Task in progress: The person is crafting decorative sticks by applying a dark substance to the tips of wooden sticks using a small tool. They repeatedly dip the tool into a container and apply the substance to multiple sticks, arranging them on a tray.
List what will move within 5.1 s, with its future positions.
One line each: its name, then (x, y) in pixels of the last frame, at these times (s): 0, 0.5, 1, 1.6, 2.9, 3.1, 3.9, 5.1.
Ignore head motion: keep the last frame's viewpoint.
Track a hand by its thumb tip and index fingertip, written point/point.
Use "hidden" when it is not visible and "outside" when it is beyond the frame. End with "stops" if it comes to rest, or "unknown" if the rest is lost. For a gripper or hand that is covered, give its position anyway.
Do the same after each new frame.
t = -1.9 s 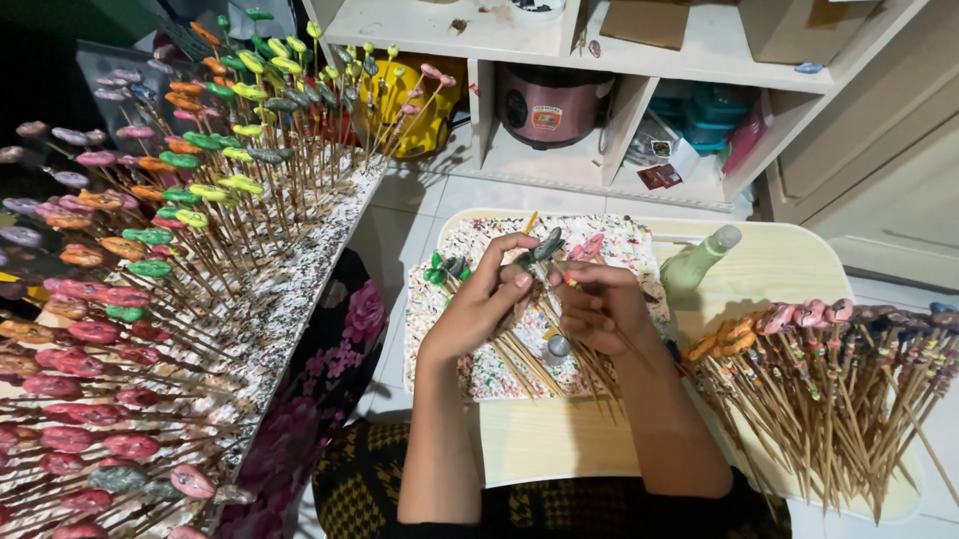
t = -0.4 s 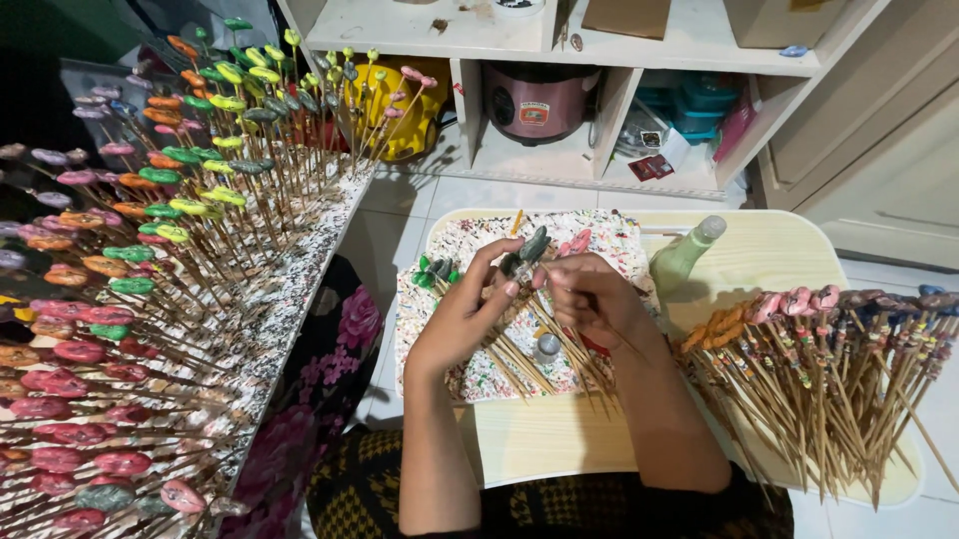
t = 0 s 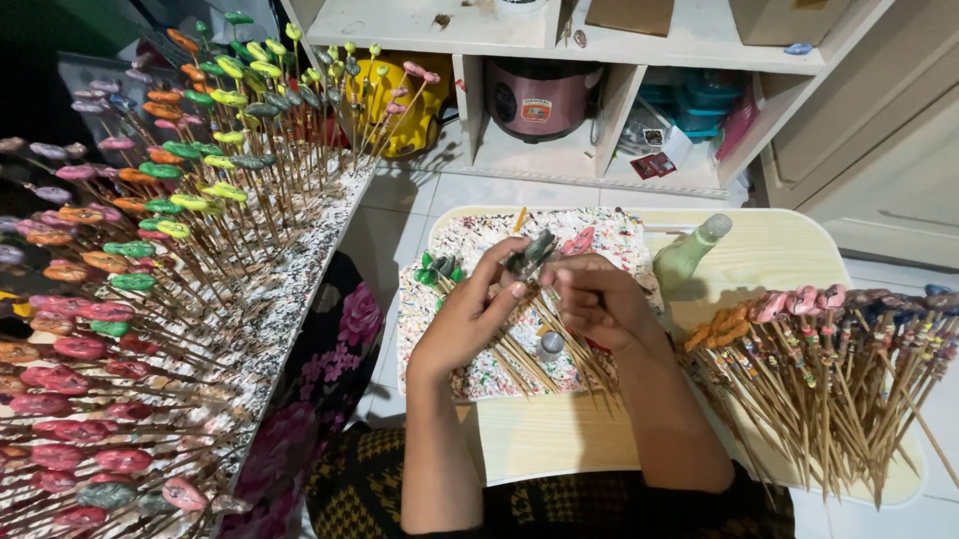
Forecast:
red utility knife: (508, 279) (510, 278) (506, 285) (511, 290) (512, 289) (513, 292) (506, 288) (520, 297)
left hand: (522, 289)/(522, 247) (523, 287)/(526, 243) (525, 297)/(534, 246) (529, 290)/(526, 256) (525, 294)/(518, 269) (523, 300)/(526, 264) (537, 265)/(521, 256) (540, 272)/(530, 255)
right hand: (566, 275)/(546, 278) (556, 281)/(537, 280) (571, 267)/(548, 278) (548, 291)/(537, 290) (534, 305)/(526, 291) (550, 292)/(542, 278) (551, 273)/(538, 258) (546, 271)/(536, 253)

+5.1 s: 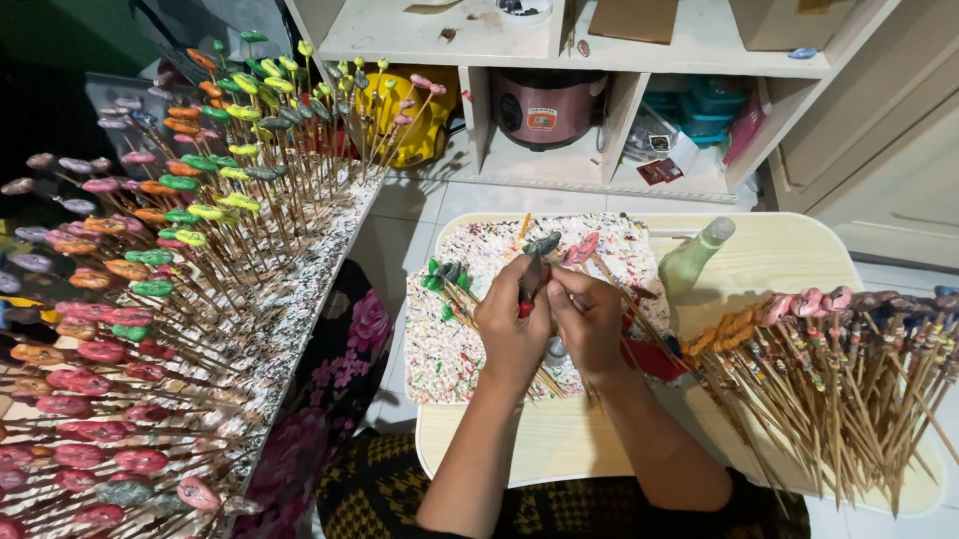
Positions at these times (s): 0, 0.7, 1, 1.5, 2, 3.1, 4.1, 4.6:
red utility knife: (526, 301) (509, 293) (495, 296) (484, 293) (486, 293) (494, 291) (473, 288) (515, 289)
wooden stick with dark gray tip: (542, 266) (536, 258) (525, 251) (506, 251) (504, 250) (535, 225) (519, 263) (528, 253)
left hand: (545, 276)/(535, 259) (543, 260)/(535, 253) (521, 266)/(521, 264) (503, 269)/(489, 273) (502, 269)/(492, 276) (505, 266)/(506, 265) (489, 260)/(489, 253) (529, 269)/(522, 257)
right hand: (551, 275)/(541, 257) (546, 281)/(532, 267) (537, 283)/(525, 271) (524, 281)/(536, 296) (525, 277)/(537, 298) (546, 261)/(548, 298) (548, 294)/(550, 290) (556, 291)/(563, 289)

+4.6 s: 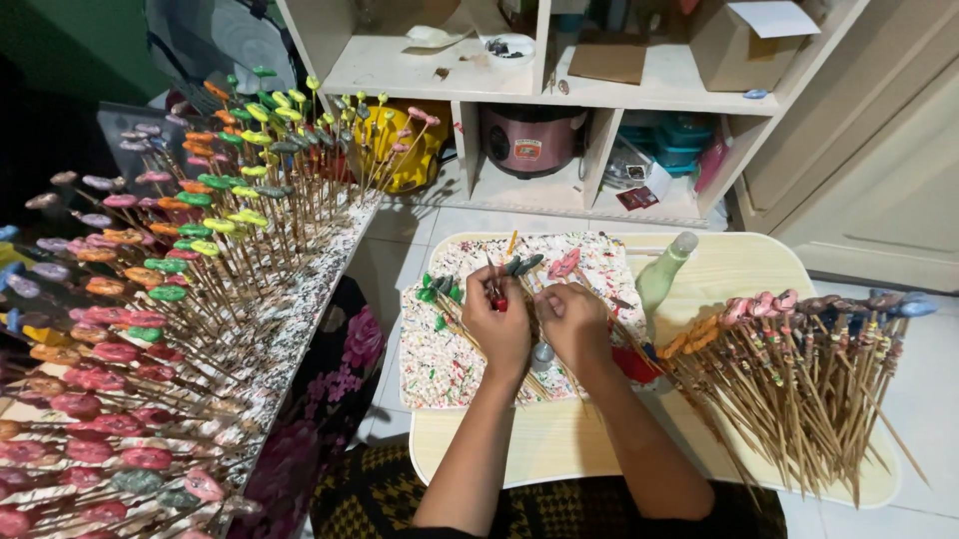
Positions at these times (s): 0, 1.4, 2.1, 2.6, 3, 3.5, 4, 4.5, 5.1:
red utility knife: (498, 298) (608, 265) (578, 261) (574, 263) (570, 267) (570, 269) (569, 271) (568, 270) (565, 265)
wooden stick with dark gray tip: (511, 269) (498, 285) stops
pale green bottle: (662, 271) (667, 263) (645, 243) (655, 239) (658, 235) (656, 225) (650, 222) (647, 223) (643, 243)
left hand: (510, 280)/(504, 269) (615, 286)/(608, 271) (586, 281)/(578, 257) (582, 285)/(578, 272) (588, 287)/(588, 278) (594, 289)/(596, 281) (594, 291)/(595, 284) (593, 290)/(595, 285) (575, 285)/(571, 278)
right hand: (537, 304)/(543, 302) (646, 265)/(673, 250) (628, 246)/(632, 216) (630, 246)/(623, 212) (630, 257)/(618, 218) (629, 240)/(614, 217) (624, 230)/(613, 217) (621, 232)/(613, 221) (619, 249)/(612, 215)

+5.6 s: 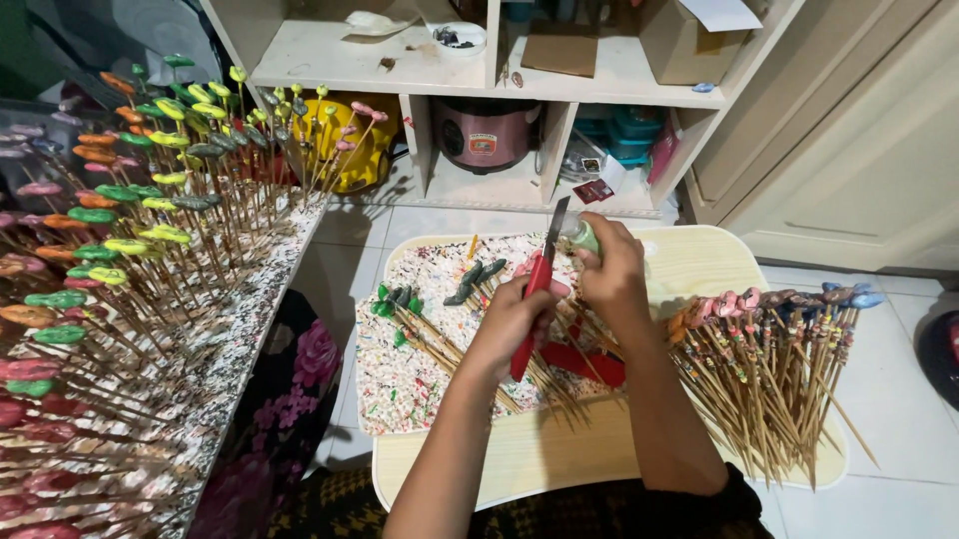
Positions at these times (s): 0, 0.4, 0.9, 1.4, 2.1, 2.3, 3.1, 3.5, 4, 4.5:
red utility knife: (538, 287) (541, 295) (546, 291) (545, 279) (554, 286) (560, 287) (548, 279) (519, 269) (361, 308) (373, 315)
pale green bottle: (593, 243) (587, 245) (600, 250) (588, 258) (627, 248) (636, 251) (632, 265) (640, 262) stops
left hand: (555, 295)/(559, 296) (561, 298)/(563, 296) (561, 300)/(569, 295) (555, 299)/(549, 289) (571, 308)/(568, 304) (579, 309)/(580, 301) (570, 294)/(572, 283) (543, 277)/(542, 267) (389, 297)/(381, 287) (394, 302)/(388, 292)
right hand: (580, 248)/(580, 219) (574, 254)/(575, 221) (589, 260)/(598, 229) (579, 270)/(581, 235) (609, 252)/(627, 226) (621, 252)/(644, 229) (620, 263)/(689, 231) (639, 246)/(693, 209) (446, 300)/(439, 287) (426, 321)/(431, 316)

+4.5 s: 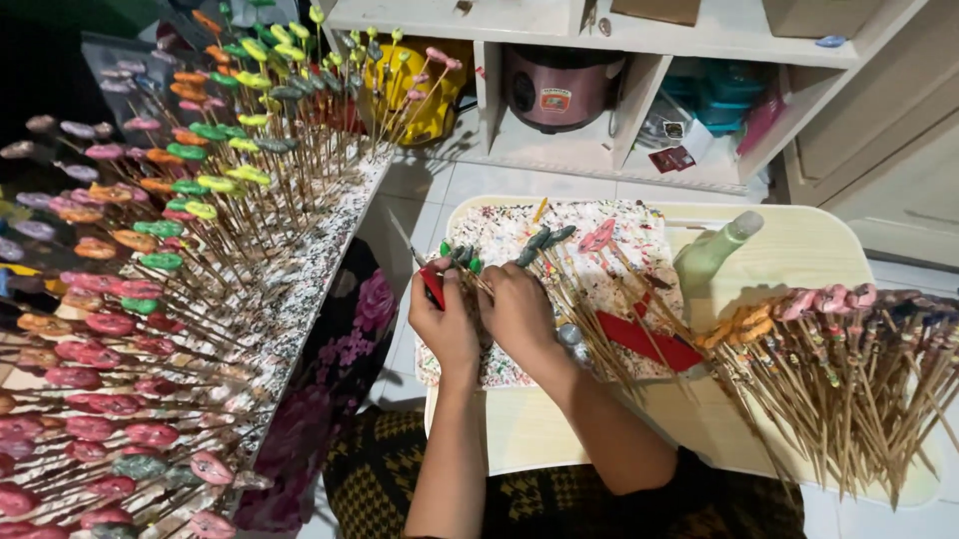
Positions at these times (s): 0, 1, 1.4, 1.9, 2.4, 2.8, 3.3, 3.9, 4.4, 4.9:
red utility knife: (432, 283) (450, 283) (450, 286) (449, 285) (453, 287) (485, 286) (561, 289) stops
wooden stick with dark gray tip: (463, 258) (477, 258) (480, 259) (481, 262) (492, 268) (529, 253) (589, 261) (584, 254) stops
left hand: (454, 271)/(448, 260) (472, 274)/(470, 263) (471, 274)/(469, 262) (473, 277)/(470, 266) (476, 276)/(472, 264) (508, 282)/(497, 254) (562, 284)/(561, 246) (554, 294)/(560, 259) (553, 295)/(559, 260) (554, 307)/(565, 265)
right hand: (482, 291)/(486, 287) (497, 288)/(498, 283) (496, 286)/(496, 282) (492, 287)/(491, 281) (500, 289)/(507, 300) (551, 272)/(530, 289) (599, 277)/(592, 271) (598, 293)/(590, 294) (598, 295)/(584, 300) (604, 295)/(592, 307)

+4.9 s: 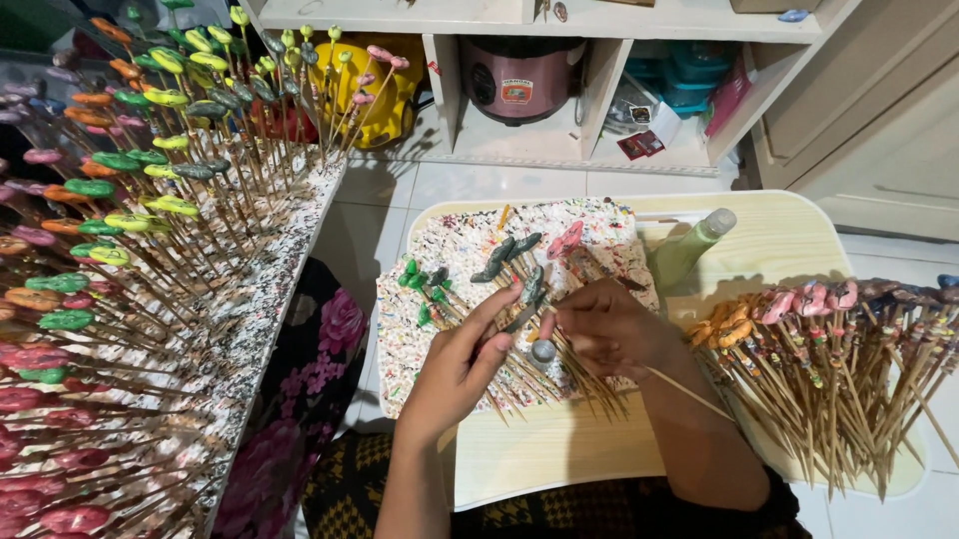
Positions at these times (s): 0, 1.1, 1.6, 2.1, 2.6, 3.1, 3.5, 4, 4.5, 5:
wooden stick with dark gray tip: (532, 289) (534, 289) (524, 303) (532, 297) (504, 310) (514, 302) (530, 302) (516, 320) (510, 316) (518, 303)
left hand: (506, 340)/(515, 293) (507, 338)/(516, 294) (513, 331)/(515, 287) (508, 335)/(520, 284) (513, 321)/(514, 287) (510, 331)/(508, 284) (508, 339)/(517, 292) (514, 341)/(508, 309) (507, 338)/(491, 269) (511, 330)/(500, 286)
right hand: (563, 316)/(551, 330) (567, 311)/(552, 328) (546, 332)/(525, 325) (564, 304)/(549, 312) (536, 330)/(521, 310) (549, 321)/(532, 311) (551, 321)/(539, 305) (524, 355)/(518, 362) (523, 355)/(511, 338) (533, 333)/(525, 324)

